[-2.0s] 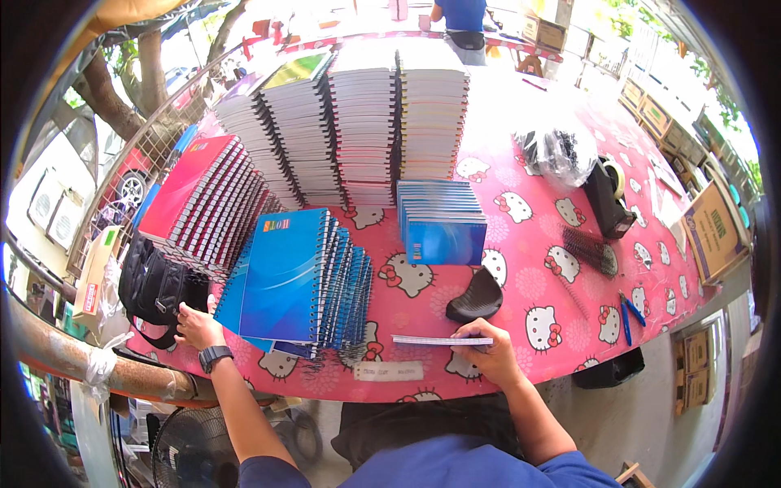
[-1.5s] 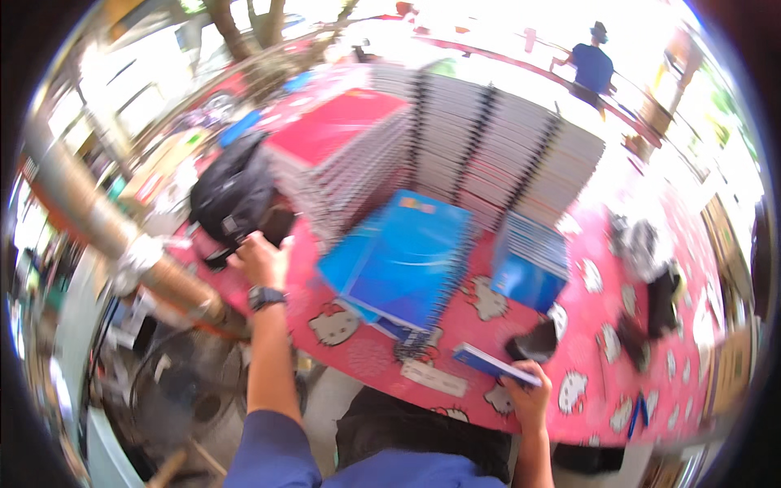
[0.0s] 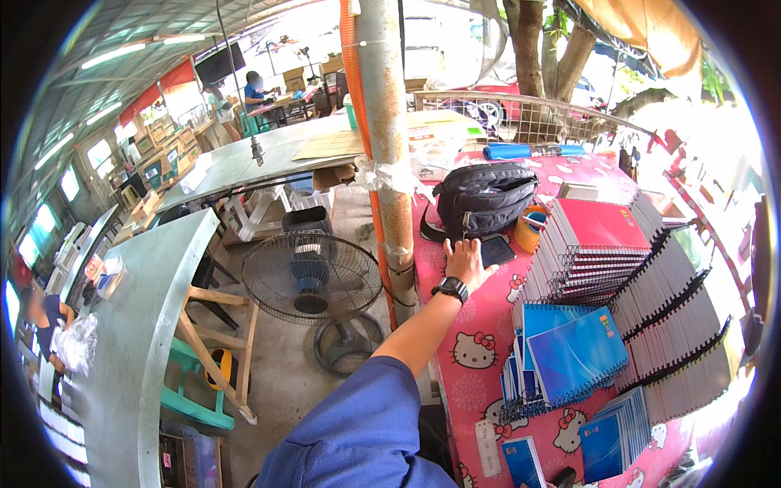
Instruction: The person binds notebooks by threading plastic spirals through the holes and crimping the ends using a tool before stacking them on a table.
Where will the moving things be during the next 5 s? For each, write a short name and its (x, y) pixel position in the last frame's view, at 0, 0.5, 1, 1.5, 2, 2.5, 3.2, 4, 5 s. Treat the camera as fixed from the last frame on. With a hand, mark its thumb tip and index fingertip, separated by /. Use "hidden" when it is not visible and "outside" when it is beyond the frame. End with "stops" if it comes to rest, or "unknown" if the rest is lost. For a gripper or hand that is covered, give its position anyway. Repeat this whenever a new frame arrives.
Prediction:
blue notebook: (522, 464) (526, 469) (527, 467) (526, 467) (525, 467) (526, 465) (527, 486) outside (532, 481)
left hand: (495, 266)/(475, 244) (497, 269)/(477, 235) (482, 280)/(462, 240) (492, 266)/(469, 232) (455, 285)/(457, 256) (448, 284)/(457, 257) (513, 483)/(534, 487) (524, 486)/outside (523, 486)/outside
right hand: (524, 485)/(533, 482) (522, 486)/(535, 483) (523, 483)/(532, 484) (521, 483)/(530, 483) (521, 483)/(530, 483) (519, 481)/(528, 481) outside outside outside

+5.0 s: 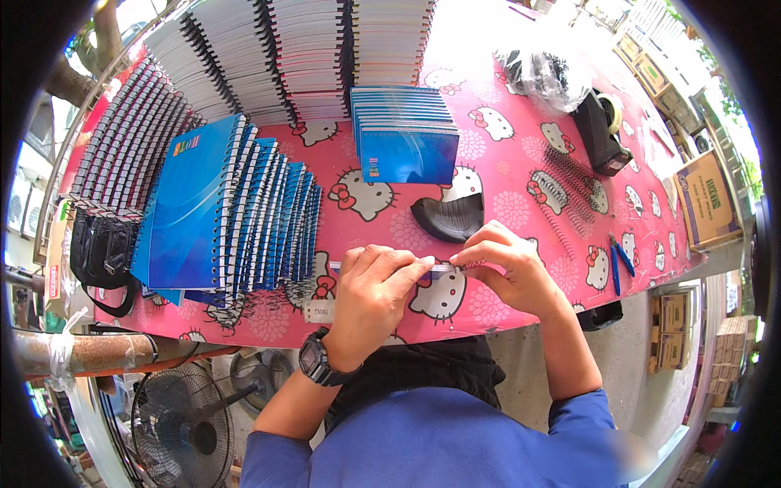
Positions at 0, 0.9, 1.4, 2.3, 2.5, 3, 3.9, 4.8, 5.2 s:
blue notebook: (409, 268) (377, 265) (418, 277) (396, 273) (400, 273) (412, 276) (397, 282) (181, 177) (184, 176)
black curved rubber tool: (449, 217) (450, 222) (486, 278) (453, 278) (454, 275) (417, 233) (449, 240) stops
black spiral coil: (470, 266) (484, 303) (481, 304) (446, 296) (432, 284) (437, 280) (423, 280) (148, 180) (150, 185)
left hand: (412, 280)/(428, 261) (463, 295)/(457, 280) (439, 294)/(430, 271) (405, 286)/(373, 239) (408, 281)/(374, 251) (407, 286)/(381, 256) (408, 288)/(395, 271) (176, 247)/(148, 240) (271, 356)/(235, 369)
right hand: (467, 269)/(454, 256) (453, 237)/(462, 202) (529, 286)/(474, 278) (481, 291)/(446, 278) (474, 283)/(441, 270) (424, 249)/(420, 231) (405, 294)/(410, 267) (415, 91)/(411, 63) (426, 119)/(428, 107)

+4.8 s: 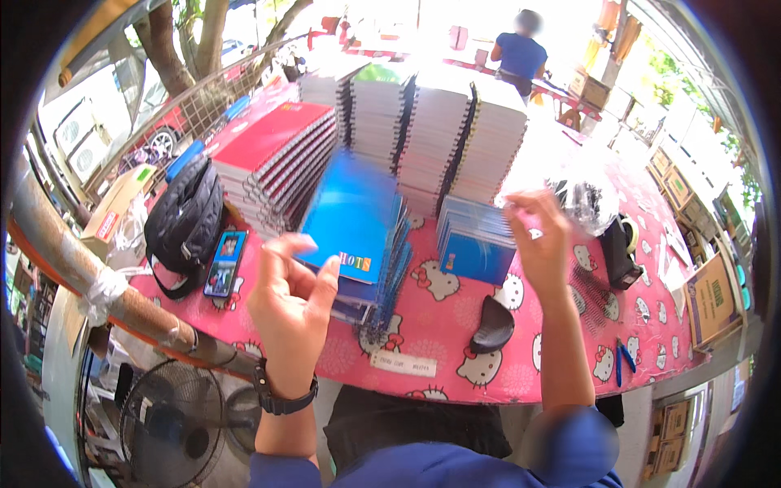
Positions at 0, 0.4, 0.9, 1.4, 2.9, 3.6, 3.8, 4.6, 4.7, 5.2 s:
blue notebook: (477, 259) (480, 249) (472, 371) (475, 366) (452, 354) (463, 364) (463, 363) (455, 362) (448, 356) (463, 360)
black curved rubber tool: (492, 326) (492, 326) (492, 326) (492, 326) (492, 326) (520, 366) (519, 366) (500, 348) (482, 351) (481, 328)
black spiral coil: hidden hidden hidden (536, 340) (523, 375) (501, 381) (514, 388) (498, 381) (503, 383) (483, 365)
left hand: (331, 264)/(308, 248) (398, 356)/(387, 352) (458, 378)/(482, 355) (473, 376)/(481, 360) (494, 393)/(496, 377) (467, 380)/(467, 368) (468, 378)/(466, 367) (456, 371)/(437, 346) (454, 374)/(441, 348) (457, 364)/(443, 344)
right hand: (506, 217)/(507, 197) (495, 233)/(499, 224) (475, 380)/(475, 361) (535, 349)/(533, 338) (504, 343)/(509, 305) (534, 395)/(502, 375) (533, 397)/(504, 374) (513, 370)/(490, 346) (481, 373)/(473, 348) (473, 345)/(479, 322)

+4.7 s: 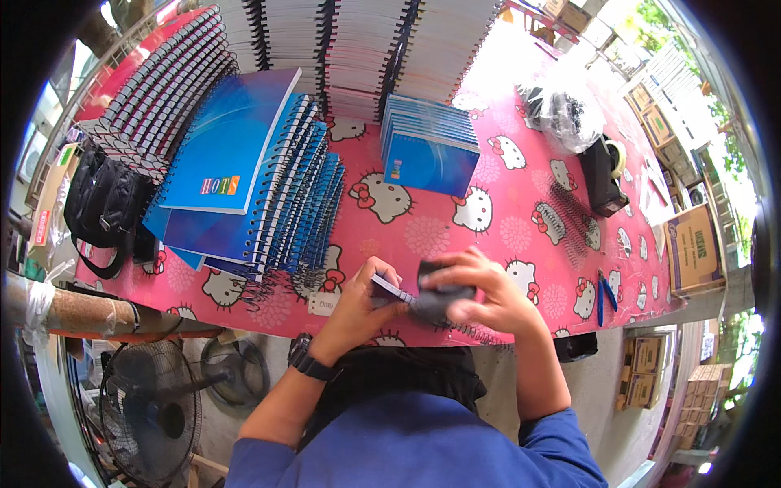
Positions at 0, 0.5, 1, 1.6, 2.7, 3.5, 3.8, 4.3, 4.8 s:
blue notebook: (400, 295) (419, 301) (434, 299) (429, 334) (224, 150) stops
blue notebook: (431, 165) (431, 165) (431, 165) (431, 165) (431, 165) (409, 290) (391, 285) (410, 289) (413, 283)
black curved rubber tool: (442, 290) (439, 256) (505, 248) stops
black spiral coil: (470, 331) (444, 309) (449, 297) (427, 308) (271, 157) stops
left hand: (410, 313)/(392, 284) (413, 303)/(394, 278) (422, 303)/(422, 281) (414, 313)/(400, 289) (374, 434)/(379, 343) (404, 287)/(387, 254) (400, 295)/(376, 255) (418, 295)/(436, 286) (428, 289)/(438, 278)
right hand: (442, 321)/(430, 285) (430, 280)/(437, 249) (419, 305)/(428, 275) (417, 323)/(421, 299) (471, 200)/(475, 184) (442, 292)/(444, 279) (442, 271)/(440, 258) (543, 229)/(549, 224) (555, 232)/(561, 220)

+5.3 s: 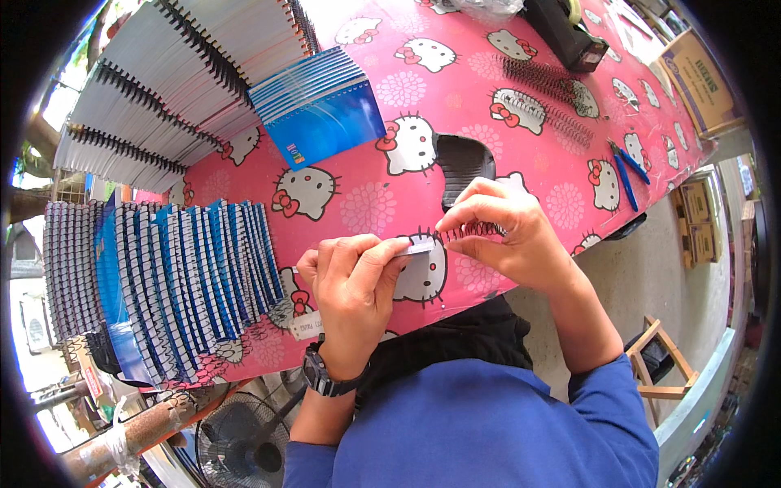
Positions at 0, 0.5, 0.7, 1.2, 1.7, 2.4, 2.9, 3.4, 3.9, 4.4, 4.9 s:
blue notebook: (390, 254) (386, 256) (356, 265) (350, 268) (355, 256) (378, 268) (361, 268) (365, 270) (369, 262) (368, 262) (392, 250)
black curved rubber tool: (465, 166) (465, 166) (461, 179) (457, 183) (427, 277) (472, 153) (421, 281) (407, 254) (385, 234) (377, 245) (481, 146)
black spiral coil: (470, 229) (455, 246) (487, 258) (476, 276) (474, 278) (471, 280) (469, 281) (467, 283) (402, 267) (409, 265) (398, 241)
left hand: (407, 259)/(400, 241) (423, 263)/(415, 236) (432, 280)/(421, 258) (432, 281)/(415, 269) (392, 276)/(384, 262) (392, 282)/(391, 267) (374, 283)/(371, 255) (372, 285)/(364, 245) (332, 280)/(318, 249) (323, 276)/(320, 253) (342, 276)/(342, 256)
right hand: (453, 251)/(443, 229) (441, 262)/(416, 211) (460, 196)/(449, 159) (464, 217)/(441, 167) (447, 307)/(410, 269) (477, 186)/(473, 135) (442, 317)/(409, 273) (420, 297)/(394, 262) (386, 264)/(374, 238) (379, 272)/(360, 248) (473, 184)/(482, 129)

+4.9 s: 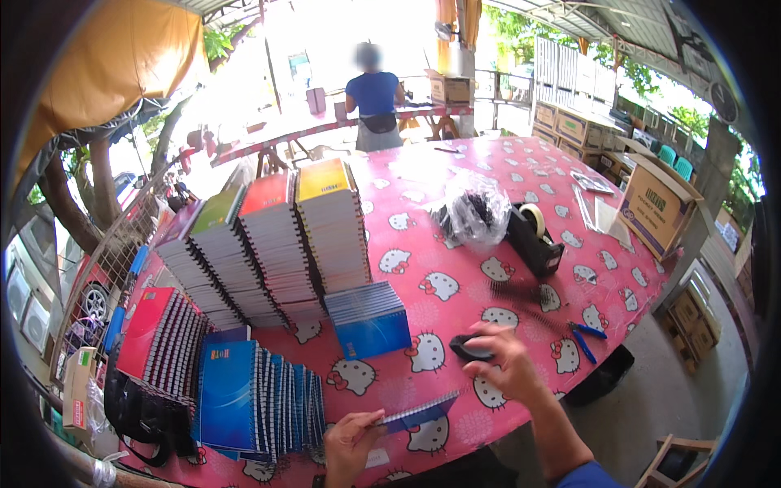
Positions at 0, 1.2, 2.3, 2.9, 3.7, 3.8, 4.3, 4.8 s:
blue notebook: (412, 415) (384, 435) (224, 387) stops
blue notebook: (373, 335) (373, 335) (373, 335) (378, 381) (405, 410) stops
black spiral coil: (417, 409) (370, 427) (196, 387) stops
black spiral coil: hidden hidden hidden hidden (534, 313) (529, 318) (476, 366) (455, 387)
left hand: (377, 428)/(380, 414) (396, 423)/(377, 413) (394, 463)/(382, 451) (377, 426)/(341, 406) (403, 415)/(414, 404) (403, 417)/(412, 406) (411, 408)/(411, 399) (414, 410)/(417, 399)
right hand: (466, 372)/(472, 339) (403, 426)/(398, 411) (287, 341)/(276, 335) (400, 370)/(398, 366) (531, 313)/(534, 307) (527, 319)/(531, 312) (482, 370)/(468, 354) (450, 395)/(445, 389)

